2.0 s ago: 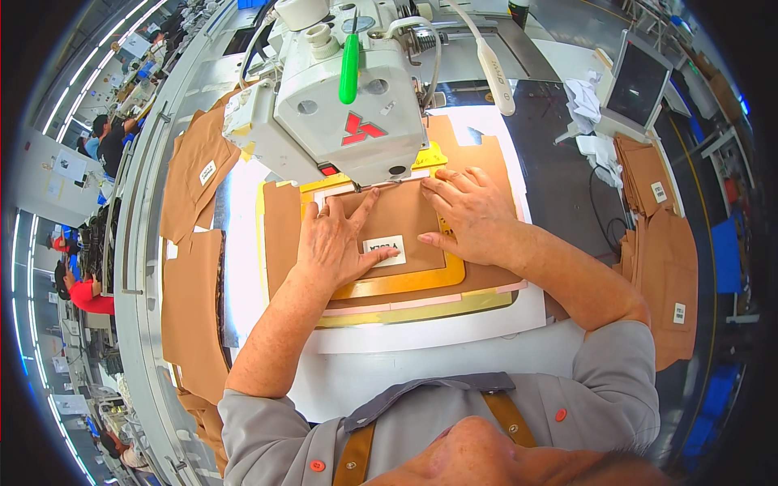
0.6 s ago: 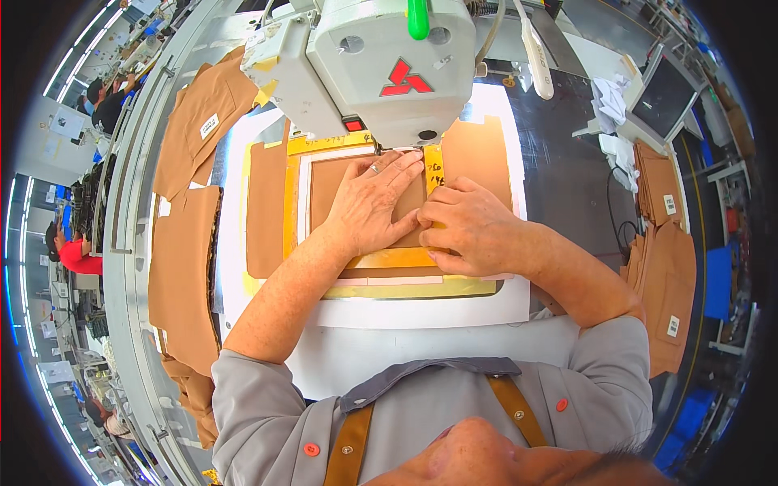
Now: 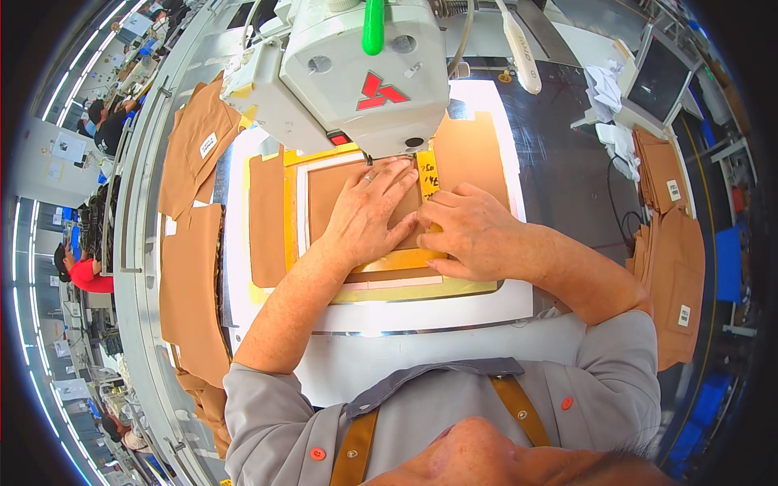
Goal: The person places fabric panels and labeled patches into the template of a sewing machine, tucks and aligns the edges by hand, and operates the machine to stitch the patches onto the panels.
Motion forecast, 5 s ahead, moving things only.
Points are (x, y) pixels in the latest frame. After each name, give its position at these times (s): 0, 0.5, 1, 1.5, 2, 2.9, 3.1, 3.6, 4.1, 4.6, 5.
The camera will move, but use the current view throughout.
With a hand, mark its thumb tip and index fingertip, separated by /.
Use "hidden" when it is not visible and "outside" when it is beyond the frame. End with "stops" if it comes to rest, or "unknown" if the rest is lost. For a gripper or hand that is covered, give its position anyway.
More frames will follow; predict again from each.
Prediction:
brown fabric panel with labeled pocket: (372, 211) (370, 192) (368, 170) (367, 150) (363, 136) (398, 122) (425, 113) (445, 116) (645, 255) (667, 298) (667, 298)
left hand: (413, 217)/(414, 172) (410, 214)/(415, 185) (405, 227)/(408, 191) (410, 205)/(403, 163) (334, 192)/(319, 165) (335, 189)/(316, 161) (357, 181)/(343, 159) (350, 169)/(349, 168) (581, 339)/(589, 335) (461, 295)/(460, 281) (362, 274)/(349, 258)
right hand: (434, 263)/(436, 249) (431, 247)/(426, 225) (428, 231)/(421, 195) (431, 205)/(430, 162) (444, 179)/(442, 145) (511, 152)/(527, 123) (532, 147)/(542, 126) (546, 137)/(555, 140) (725, 274)/(722, 266) (694, 252)/(695, 248) (595, 130)/(599, 129)

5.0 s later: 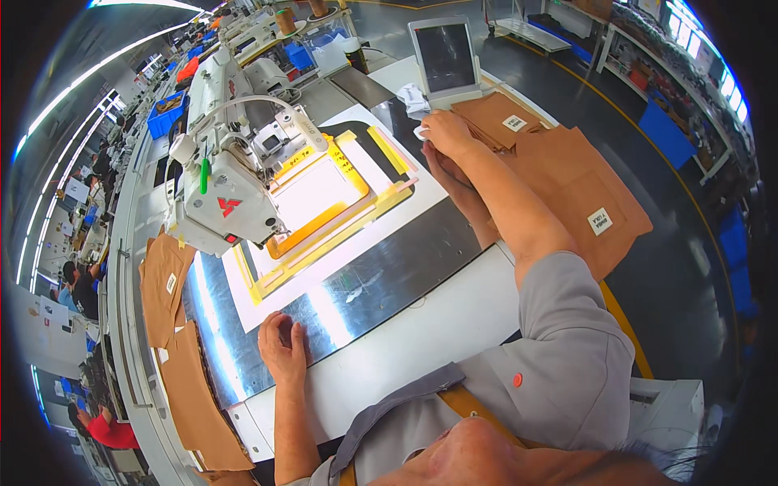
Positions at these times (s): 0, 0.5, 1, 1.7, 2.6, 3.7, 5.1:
plain brown fabric panel: (198, 401) (198, 401) (198, 401) (198, 401) (198, 401) (198, 401) (228, 357)
left hand: (296, 326)/(283, 319) (300, 328)/(287, 319) (301, 328)/(287, 318) (345, 244)/(343, 247) (344, 263)/(306, 238) (239, 311)/(234, 308) (266, 342)/(264, 344)
right hand: (423, 134)/(427, 131) (428, 130)/(431, 126) (429, 127)/(432, 124) (354, 233)/(355, 228) (353, 253)/(350, 214) (395, 200)/(403, 168) (367, 259)/(362, 259)

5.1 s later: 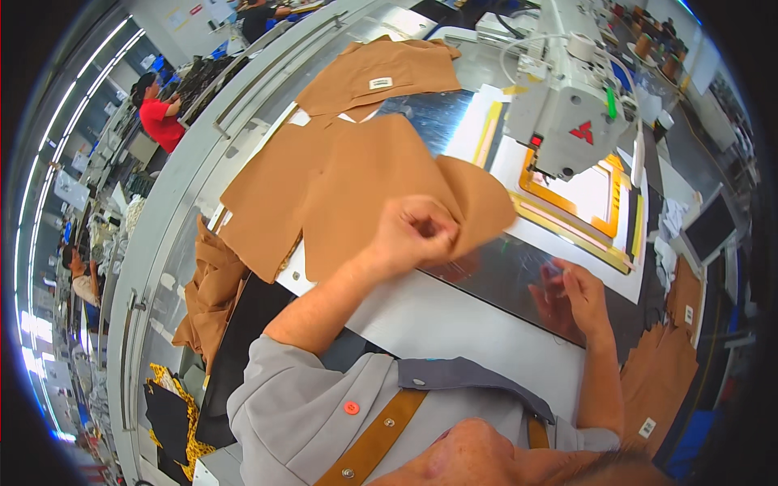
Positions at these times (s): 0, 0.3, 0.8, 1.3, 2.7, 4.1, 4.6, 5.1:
plain brown fabric panel: (395, 200) (492, 281) (522, 300) (527, 276) (556, 188) (572, 192) stops
left hand: (448, 233)/(445, 231) (522, 368)/(528, 359) (499, 223)/(497, 208) (490, 172)/(484, 161) (495, 232)/(490, 182) (487, 222)/(482, 181) (485, 220)/(483, 178) (472, 205)/(477, 186)
right hand: (567, 272)/(557, 264) (585, 242)/(566, 239) (597, 268)/(598, 270) (605, 229)/(608, 235) (618, 257)/(630, 234) (603, 276)/(628, 252) (606, 276)/(631, 256) (667, 308)/(676, 305)

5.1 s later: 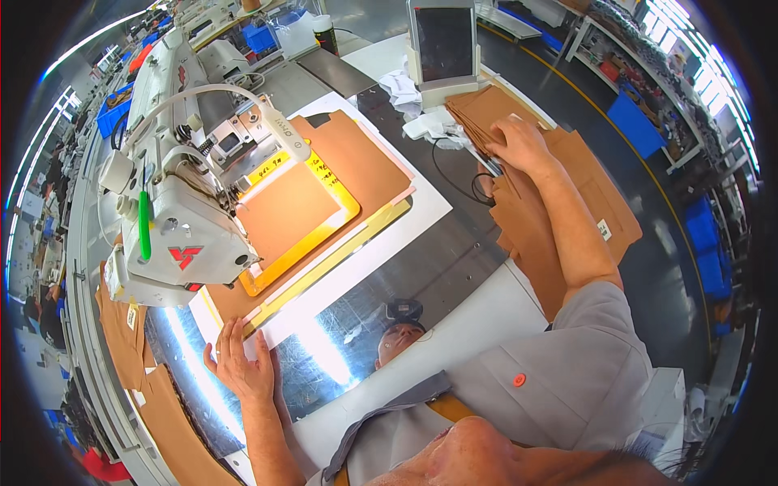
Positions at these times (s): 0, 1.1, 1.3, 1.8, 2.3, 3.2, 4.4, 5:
brown pocket patch with white label: (494, 119) (351, 282) (357, 278) (306, 217) (290, 210) (283, 216) (284, 218) (291, 213)
left hand: (254, 337)/(239, 322) (350, 341)/(343, 319) (346, 343)/(349, 322) (283, 286)/(282, 266) (289, 279)/(271, 262) (286, 280)/(264, 261) (288, 279)/(269, 266) (293, 277)/(272, 260)
right hand: (491, 148)/(495, 134) (352, 308)/(343, 286) (335, 279)/(325, 252) (277, 199)/(274, 189) (261, 208)/(256, 192) (248, 211)/(237, 210) (260, 241)/(246, 217) (275, 251)/(247, 213)

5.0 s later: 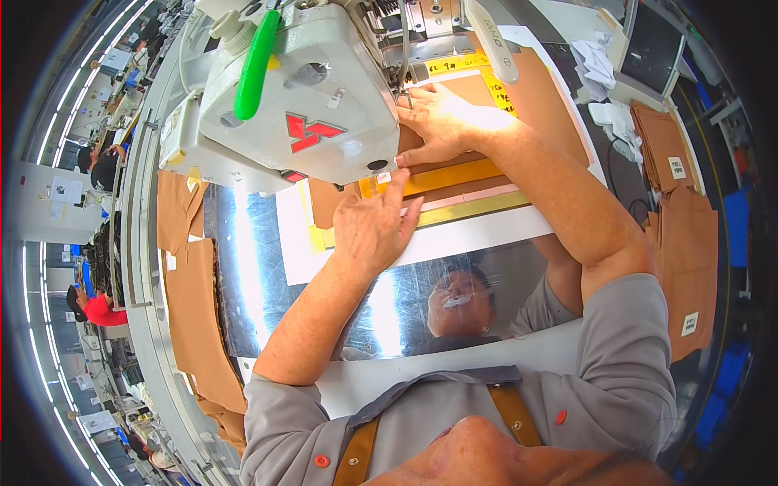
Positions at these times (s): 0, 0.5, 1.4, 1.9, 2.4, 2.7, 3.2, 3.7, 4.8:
plain brown fabric panel: (444, 134) (440, 134) (440, 128) (445, 148) (449, 174) (449, 189) (451, 205) stops
brown pocket patch with white label: (441, 131) (443, 128) (441, 124) (445, 145) (451, 174) (453, 188) (459, 206) stops
left hand: (415, 202)/(399, 173) (432, 209)/(402, 174) (432, 204)/(402, 167) (429, 239)/(397, 190) (439, 279)/(404, 221) (441, 299)/(408, 238) (440, 313)/(418, 262) (430, 242)/(412, 186) (439, 248)/(414, 186)
right hand: (402, 164)/(383, 109) (404, 162)/(386, 107) (403, 164)/(393, 112) (410, 163)/(390, 125) (422, 181)/(403, 149) (428, 198)/(401, 161) (429, 219)/(406, 179) (497, 176)/(490, 155) (500, 151)/(507, 146)

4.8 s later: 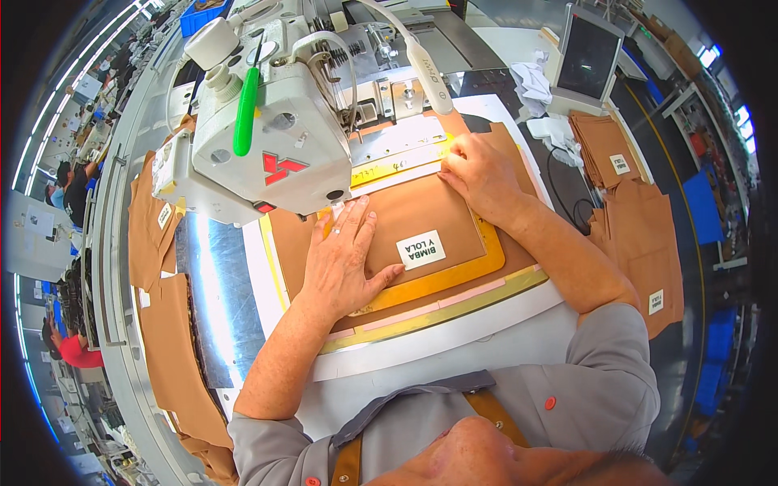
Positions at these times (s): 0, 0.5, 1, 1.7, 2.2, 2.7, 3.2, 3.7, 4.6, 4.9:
plain brown fabric panel: (404, 228) (404, 231) (401, 234) (389, 237) (365, 241) (343, 249) (325, 256) (323, 259) stops
brown pocket patch with white label: (412, 228) (412, 230) (409, 233) (394, 237) (368, 242) (341, 249) (319, 257) (315, 261) stops
left hand: (396, 268)/(369, 213) (400, 258)/(371, 211) (390, 255)/(361, 214) (365, 258)/(335, 221) (333, 263)/(309, 231) (307, 266)/(286, 241) (321, 260)/(301, 233) (354, 256)/(347, 214) (361, 261)/(352, 211) (356, 264)/(355, 223)
right hand: (445, 175)/(452, 169) (422, 231)/(417, 189) (403, 245)/(390, 192) (388, 246)/(378, 195) (396, 239)/(394, 188) (384, 247)/(389, 204) (359, 258)/(364, 212) (367, 258)/(361, 216) (391, 290)/(387, 286) (392, 292)/(390, 286)

